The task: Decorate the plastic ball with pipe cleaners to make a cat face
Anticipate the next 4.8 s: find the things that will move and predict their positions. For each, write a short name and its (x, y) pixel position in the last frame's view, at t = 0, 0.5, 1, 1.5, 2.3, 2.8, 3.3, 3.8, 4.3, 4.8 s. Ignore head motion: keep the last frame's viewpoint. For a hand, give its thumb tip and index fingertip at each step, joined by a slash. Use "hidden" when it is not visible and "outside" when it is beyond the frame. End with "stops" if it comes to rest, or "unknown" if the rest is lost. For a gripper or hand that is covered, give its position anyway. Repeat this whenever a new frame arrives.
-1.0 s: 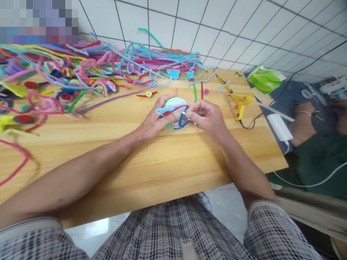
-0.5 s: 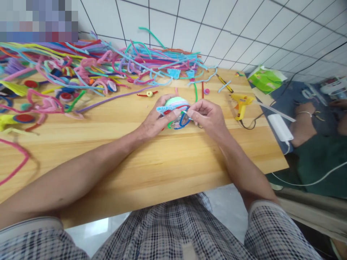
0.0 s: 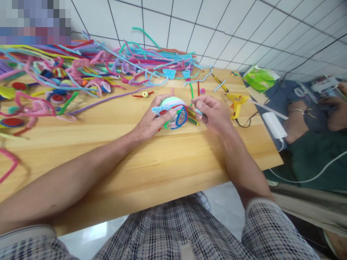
plastic ball decorated with pipe cleaners and cat ears: (173, 113) (174, 112) (174, 112) (180, 104) (178, 105) (177, 111) (177, 112) (177, 112) (177, 111) (175, 109)
small metal scissors: (197, 112) (209, 111) (215, 110) stops
left hand: (176, 111)/(174, 100) (175, 111)/(173, 99) (163, 98)/(174, 95) unknown
right hand: (193, 100)/(192, 105) (193, 106)/(198, 94) (175, 125)/(178, 102) (186, 109)/(188, 98) (185, 108)/(190, 103) (188, 105)/(191, 102) (189, 104)/(190, 103) (187, 104)/(190, 103) (190, 102)/(190, 103) (186, 112)/(181, 101)

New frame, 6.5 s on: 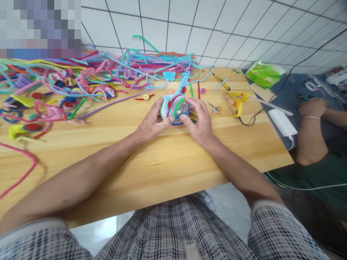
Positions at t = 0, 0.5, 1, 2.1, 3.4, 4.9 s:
plastic ball decorated with pipe cleaners and cat ears: (176, 109) (172, 110) (174, 110) (175, 117) (161, 98) (176, 115)
left hand: (175, 121)/(170, 95) (178, 125)/(168, 95) (174, 119)/(176, 99) (182, 134)/(174, 104) (165, 103)/(155, 87) (180, 124)/(176, 106)
right hand: (180, 116)/(180, 99) (195, 105)/(193, 95) (183, 119)/(181, 98) (199, 95)/(195, 100) (181, 116)/(184, 111) (190, 110)/(187, 111)

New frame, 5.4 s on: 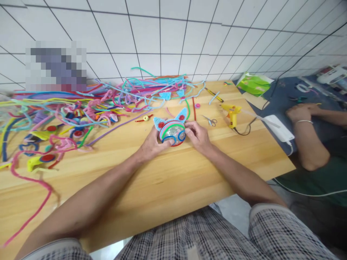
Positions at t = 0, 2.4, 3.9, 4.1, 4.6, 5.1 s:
short light blue pipe cleaner: (214, 97) (214, 97) (213, 76) (212, 90) (191, 118) (179, 125)
left hand: (176, 142)/(171, 121) (179, 149)/(171, 123) (182, 146)/(175, 124) (182, 146)/(174, 124) (182, 145)/(174, 123) (172, 135)/(175, 124)
right hand: (183, 129)/(182, 128) (187, 126)/(186, 131) (220, 85)/(213, 82) (215, 97)/(208, 95) (187, 127)/(184, 129) (185, 126)/(182, 127)

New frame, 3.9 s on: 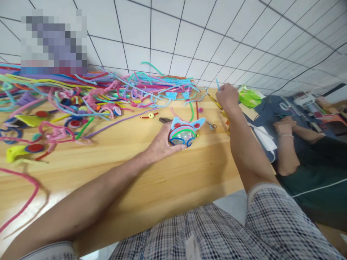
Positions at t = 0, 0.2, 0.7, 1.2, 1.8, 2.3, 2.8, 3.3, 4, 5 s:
short light blue pipe cleaner: (218, 84) (219, 98) (197, 123) (186, 129) (192, 131) (191, 132) (192, 133) (192, 130) (185, 131) (188, 132)
left hand: (187, 147)/(180, 125) (187, 147)/(179, 125) (188, 147)/(179, 124) (181, 136)/(181, 125) (176, 133)/(177, 122) (176, 132)/(175, 121) (174, 131)/(174, 121) (175, 131)/(176, 121) (173, 135)/(180, 124) (172, 130)/(174, 124)
right hand: (223, 93)/(218, 90) (221, 105)/(215, 102) (194, 130)/(189, 131) (191, 128)/(187, 128) (196, 130)/(197, 132) (194, 136)/(192, 137) (195, 134)/(195, 135) (205, 120)/(204, 115) (196, 132)/(191, 131) (193, 137)/(194, 135)

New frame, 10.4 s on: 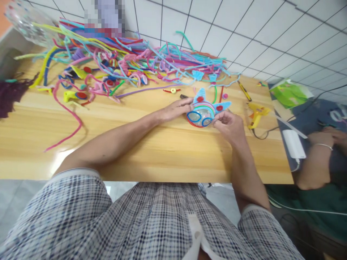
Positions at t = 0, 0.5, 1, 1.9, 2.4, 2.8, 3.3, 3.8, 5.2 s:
plastic ball decorated with pipe cleaners and cat ears: (202, 114) (201, 114) (204, 114) (204, 114) (204, 114) (197, 109) (173, 90) stops
short light blue pipe cleaner: (204, 108) (204, 108) (207, 119) (210, 137) (212, 137) (204, 137) (193, 118) (194, 117) (201, 109)
yellow and green handled wire cutters: (184, 97) (184, 97) (184, 97) (184, 97) (184, 97) (184, 97) (184, 97) (195, 103) (211, 113)
left hand: (197, 110)/(202, 106) (194, 106)/(196, 108) (201, 109)/(198, 106) (205, 138)/(204, 143) (207, 137)/(207, 142) (200, 137)/(200, 141) (189, 118)/(189, 123) (191, 118)/(189, 122) (197, 111)/(196, 118)
right hand: (211, 122)/(214, 122) (213, 123)/(217, 123) (215, 130)/(216, 129) (211, 140)/(212, 142) (213, 124)/(213, 117) (197, 113)/(198, 108) (194, 105)/(194, 96) (195, 113)/(199, 105) (198, 128)/(197, 121)

